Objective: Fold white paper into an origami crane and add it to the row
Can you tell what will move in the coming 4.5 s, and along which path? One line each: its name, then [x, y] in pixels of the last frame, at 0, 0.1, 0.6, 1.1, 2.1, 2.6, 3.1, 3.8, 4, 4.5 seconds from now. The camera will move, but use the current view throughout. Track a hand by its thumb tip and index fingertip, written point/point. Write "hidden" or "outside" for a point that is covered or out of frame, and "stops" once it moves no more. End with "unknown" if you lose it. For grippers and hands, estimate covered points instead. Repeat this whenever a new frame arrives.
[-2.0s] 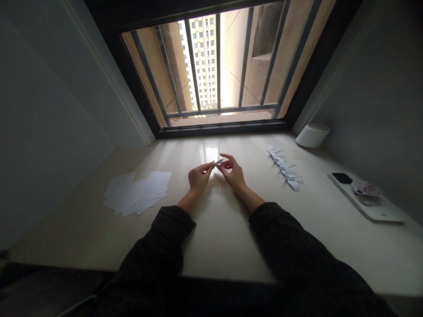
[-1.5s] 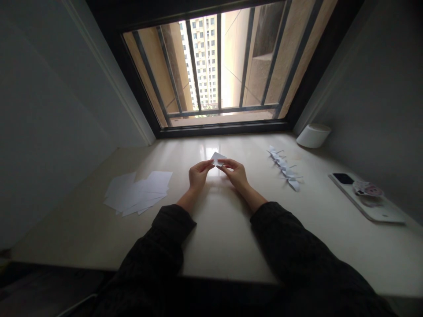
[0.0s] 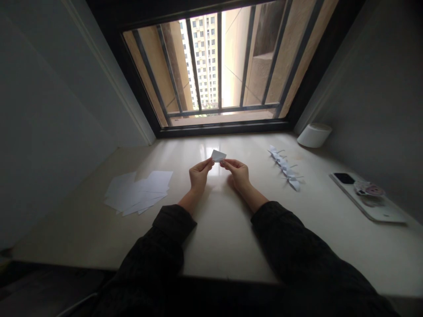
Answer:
white folded origami paper: [218, 156] [219, 156] [220, 156] [217, 157] [219, 158] [218, 158] [220, 159] [220, 164] [218, 168] [211, 165]
left hand: [214, 163]/[211, 158] [214, 163]/[211, 158] [216, 164]/[213, 159] [216, 164]/[214, 161] [216, 163]/[210, 158] [216, 163]/[219, 166] [217, 164]/[220, 167] [217, 165]/[217, 165] [217, 165]/[216, 165] [210, 161]/[209, 163]
right hand: [222, 162]/[224, 160] [222, 162]/[224, 160] [222, 163]/[224, 162] [221, 163]/[223, 162] [224, 161]/[234, 163] [222, 163]/[230, 160] [222, 163]/[232, 160] [226, 162]/[224, 156] [222, 165]/[219, 159] [215, 169]/[215, 163]

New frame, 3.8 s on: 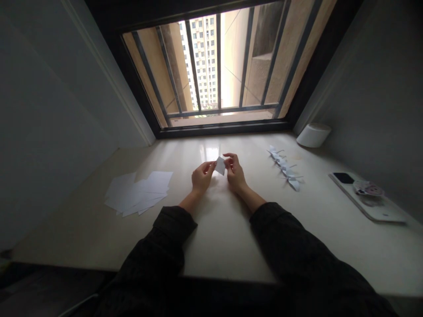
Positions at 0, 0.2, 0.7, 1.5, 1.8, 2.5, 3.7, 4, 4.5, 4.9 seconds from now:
white folded origami paper: [220, 165] [218, 168] [211, 165] [216, 162] [213, 161] [211, 160] [212, 160] [213, 161] [210, 164] [214, 166]
left hand: [217, 165]/[217, 165] [217, 165]/[216, 166] [210, 161]/[209, 163] [215, 163]/[215, 161] [213, 163]/[212, 163] [211, 162]/[209, 164] [216, 164]/[208, 162] [214, 164]/[207, 163] [216, 165]/[211, 161] [216, 164]/[216, 167]
right hand: [226, 162]/[224, 157] [222, 165]/[219, 160] [215, 170]/[214, 164] [220, 164]/[220, 161] [218, 166]/[219, 163] [218, 167]/[219, 163] [219, 166]/[220, 162] [219, 166]/[220, 162] [218, 165]/[218, 163] [217, 168]/[218, 164]

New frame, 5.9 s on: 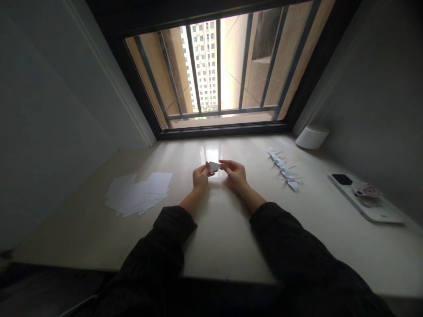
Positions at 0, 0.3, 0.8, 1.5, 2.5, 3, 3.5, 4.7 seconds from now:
left hand: [209, 161]/[215, 166] [209, 161]/[215, 165] [210, 162]/[215, 166] [206, 161]/[212, 167] [209, 162]/[209, 156] [215, 167]/[211, 156] [217, 170]/[217, 162] [217, 178]/[214, 173]
right hand: [221, 165]/[219, 161] [221, 165]/[218, 161] [218, 166]/[217, 163] [215, 169]/[214, 164] [216, 168]/[216, 168] [216, 169]/[217, 169] [221, 168]/[221, 163] [222, 168]/[225, 167]

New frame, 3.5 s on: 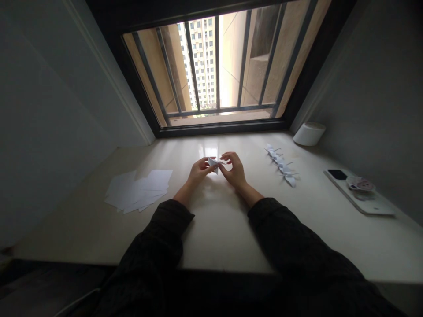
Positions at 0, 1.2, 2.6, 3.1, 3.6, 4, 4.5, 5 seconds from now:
left hand: [216, 166]/[216, 159] [216, 174]/[213, 169] [212, 166]/[212, 159] [210, 164]/[210, 158] [210, 163]/[207, 153] [211, 168]/[213, 155] [208, 168]/[215, 156] [215, 169]/[217, 157]

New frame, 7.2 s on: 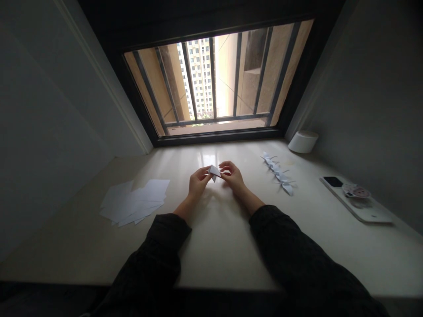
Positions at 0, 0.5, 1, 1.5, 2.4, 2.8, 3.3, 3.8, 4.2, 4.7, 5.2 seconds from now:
white folded origami paper: [214, 172] [214, 174] [214, 175] [214, 174] [214, 175] [214, 173] [215, 174] [214, 175] [212, 173] [209, 175] [208, 178]
left hand: [214, 174]/[212, 167] [214, 174]/[211, 165] [214, 175]/[211, 165] [214, 174]/[212, 167] [212, 173]/[212, 171] [212, 172]/[209, 166] [214, 174]/[213, 170] [211, 171]/[212, 172] [210, 170]/[211, 171] [203, 167]/[205, 167] [192, 165]/[196, 164]
right hand: [216, 173]/[218, 167] [216, 174]/[213, 169] [215, 176]/[210, 171] [216, 174]/[215, 171] [216, 175]/[216, 172] [217, 170]/[216, 166] [216, 172]/[216, 169] [215, 172]/[214, 166] [212, 175]/[213, 178] [210, 178]/[212, 181] [210, 178]/[214, 184]

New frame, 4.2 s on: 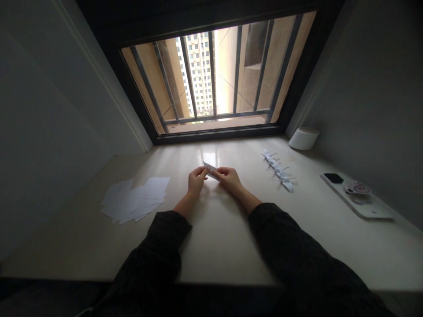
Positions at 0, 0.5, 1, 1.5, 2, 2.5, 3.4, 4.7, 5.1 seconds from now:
white folded origami paper: [211, 171] [209, 172] [207, 175] [211, 170] [205, 169] [207, 167] [208, 167] [207, 163] [206, 164]
left hand: [210, 168]/[210, 168] [202, 164]/[205, 164] [192, 163]/[195, 162] [210, 168]/[211, 168] [200, 163]/[201, 163] [199, 163]/[201, 163] [207, 166]/[209, 168] [206, 166]/[205, 161] [212, 170]/[207, 160]
right hand: [211, 172]/[213, 176] [210, 175]/[212, 178] [209, 176]/[214, 181] [212, 172]/[213, 177] [209, 176]/[209, 173] [213, 171]/[212, 171] [216, 169]/[217, 165] [214, 171]/[212, 171] [212, 173]/[214, 174]

